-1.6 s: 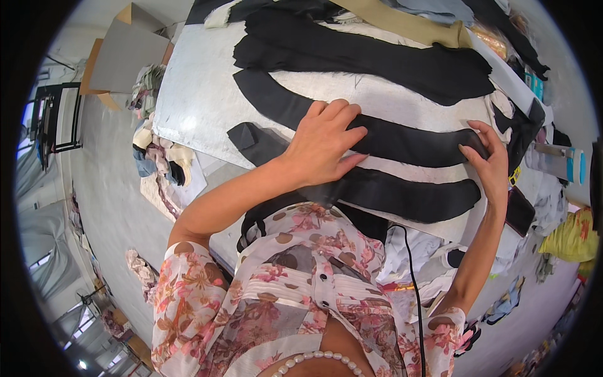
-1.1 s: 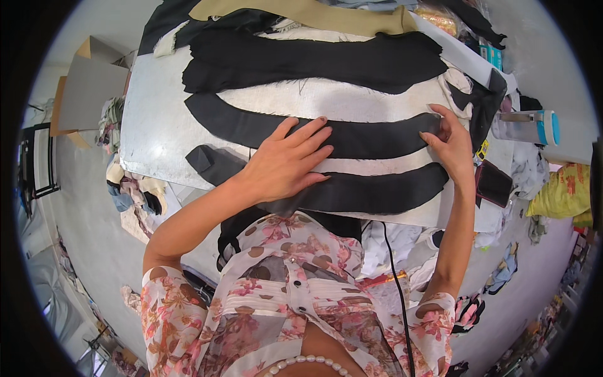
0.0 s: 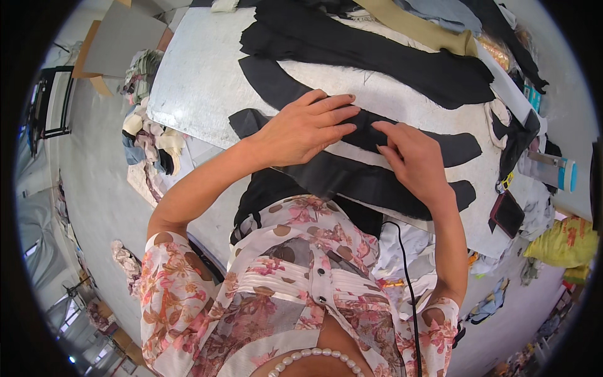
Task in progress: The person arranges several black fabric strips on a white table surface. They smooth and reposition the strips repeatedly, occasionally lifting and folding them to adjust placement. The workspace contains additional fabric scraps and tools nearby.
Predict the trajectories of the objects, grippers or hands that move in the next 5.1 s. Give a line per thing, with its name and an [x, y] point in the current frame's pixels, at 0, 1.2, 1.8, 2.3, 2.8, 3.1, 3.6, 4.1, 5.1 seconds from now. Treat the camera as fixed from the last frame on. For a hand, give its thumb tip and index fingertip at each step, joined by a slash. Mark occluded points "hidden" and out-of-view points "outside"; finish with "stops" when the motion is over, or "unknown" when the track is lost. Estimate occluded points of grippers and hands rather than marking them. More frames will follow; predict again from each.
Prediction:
sheer black interfacing strip: [366, 130] [350, 120] [350, 120] hidden hidden hidden hidden hidden hidden
curved black fabric strip: [372, 53] [363, 55] [355, 47] [339, 139] [339, 120] [334, 117] [347, 122] [352, 126] [346, 124]
left hand: [333, 140]/[350, 128] [254, 41]/[274, 46] [278, 5]/[282, 7] [264, 79]/[263, 85] [262, 69]/[253, 74] [256, 69]/[249, 57] [278, 102]/[280, 83] [328, 160]/[342, 127] [404, 188]/[413, 154]
right hand: [384, 147]/[378, 127] [311, 13]/[312, 11] [384, 56]/[380, 41] [428, 178]/[438, 168] [409, 155]/[419, 145] [404, 150]/[413, 138] [404, 143]/[414, 130] [414, 148]/[422, 128] [447, 154]/[454, 134]

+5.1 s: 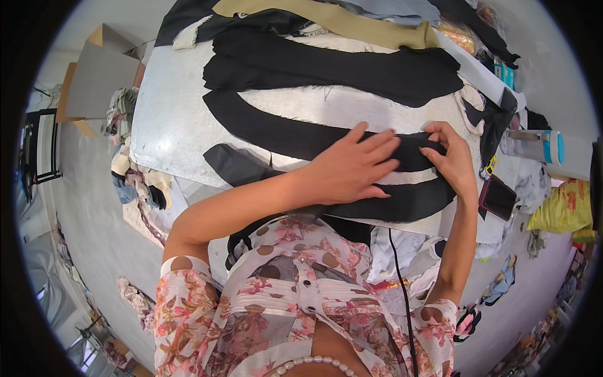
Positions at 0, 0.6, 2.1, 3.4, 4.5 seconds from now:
sheer black interfacing strip: [339, 209] [339, 209] [339, 209] [339, 209] [324, 174]
left hand: [382, 195]/[387, 159] [390, 196]/[389, 166] [239, 73]/[253, 45] [204, 105]/[204, 88] [224, 150]/[219, 148]
right hand: [423, 152]/[427, 130] [428, 139]/[434, 118] [413, 98]/[410, 75] [326, 143]/[328, 140] [323, 124]/[317, 127]

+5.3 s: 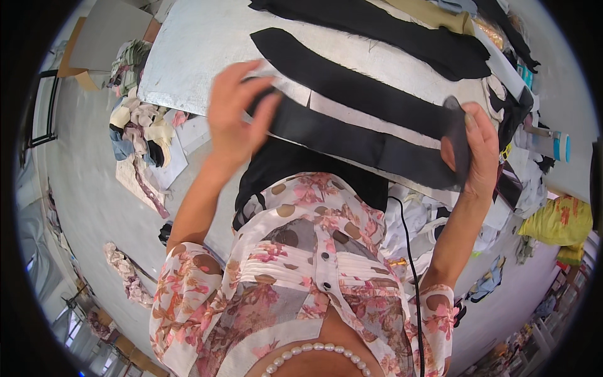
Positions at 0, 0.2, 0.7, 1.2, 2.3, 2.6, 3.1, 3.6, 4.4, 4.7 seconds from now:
sheer black interfacing strip: [363, 146] [380, 151] [377, 150] [376, 149] [376, 150] [379, 151] [399, 160] [499, 180] [403, 140] [377, 145]
left hand: [271, 95]/[270, 81] [358, 157]/[367, 147] [356, 166]/[366, 153] [353, 162]/[359, 153] [354, 162]/[353, 154] [354, 162]/[357, 154] [347, 161]/[353, 151] [342, 159]/[351, 148] [411, 122]/[405, 138] [400, 117]/[399, 126]
right hand: [467, 116]/[458, 115] [443, 84]/[435, 88] [402, 165]/[396, 137] [395, 173]/[399, 165] [396, 145]/[395, 135] [400, 135]/[401, 132] [454, 154]/[461, 138] [523, 191]/[534, 188] [371, 175]/[365, 156] [369, 212]/[389, 177]

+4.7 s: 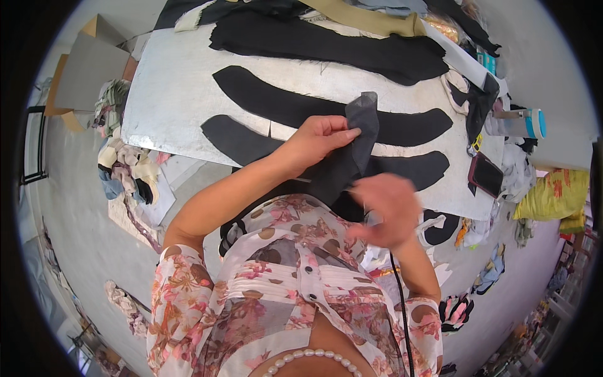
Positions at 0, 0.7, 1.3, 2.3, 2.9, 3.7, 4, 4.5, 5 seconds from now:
sheer black interfacing strip: [344, 162] [358, 118] [278, 146] [262, 56] [439, 125] [340, 161] [344, 156] [323, 129] [308, 134]
left hand: [359, 132]/[360, 141] [260, 84]/[279, 90] [189, 111]/[205, 126] [195, 47]/[259, 20] [364, 168]/[387, 136] [298, 121]/[329, 123] [294, 131]/[323, 126] [257, 97]/[258, 99] [226, 84]/[231, 81]
right hand: [336, 227]/[352, 192] [445, 127]/[439, 121] [422, 155]/[432, 133] [254, 69]/[257, 57] [518, 60]/[521, 52] [343, 140]/[341, 133] [342, 134]/[344, 147] [373, 168]/[370, 147] [355, 167]/[368, 126]

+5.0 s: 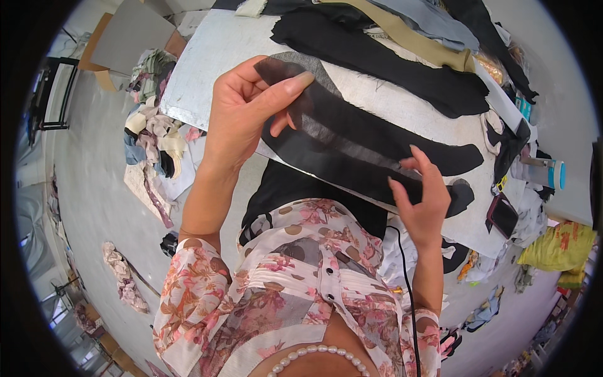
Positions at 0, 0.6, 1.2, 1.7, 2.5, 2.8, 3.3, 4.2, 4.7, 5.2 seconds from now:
sheer black interfacing strip: [358, 146] [324, 139] [346, 122] [350, 124] [373, 131] [375, 136] [373, 131] [372, 133] [343, 119] [343, 119]
left hand: [297, 83]/[299, 80] [250, 98]/[248, 93] [283, 74]/[275, 78] [302, 105]/[309, 85] [351, 167]/[365, 135] [361, 179]/[374, 149] [379, 188]/[395, 155] [400, 197]/[409, 165] [378, 165]/[377, 135] [274, 160]/[230, 137]
right hand: [390, 184]/[410, 148] [390, 180]/[398, 176] [393, 151]/[401, 146] [394, 144]/[403, 140] [403, 148]/[411, 130] [422, 156]/[430, 138] [446, 165]/[453, 145] [474, 158]/[483, 150] [441, 115]/[442, 111] [231, 94]/[229, 89]

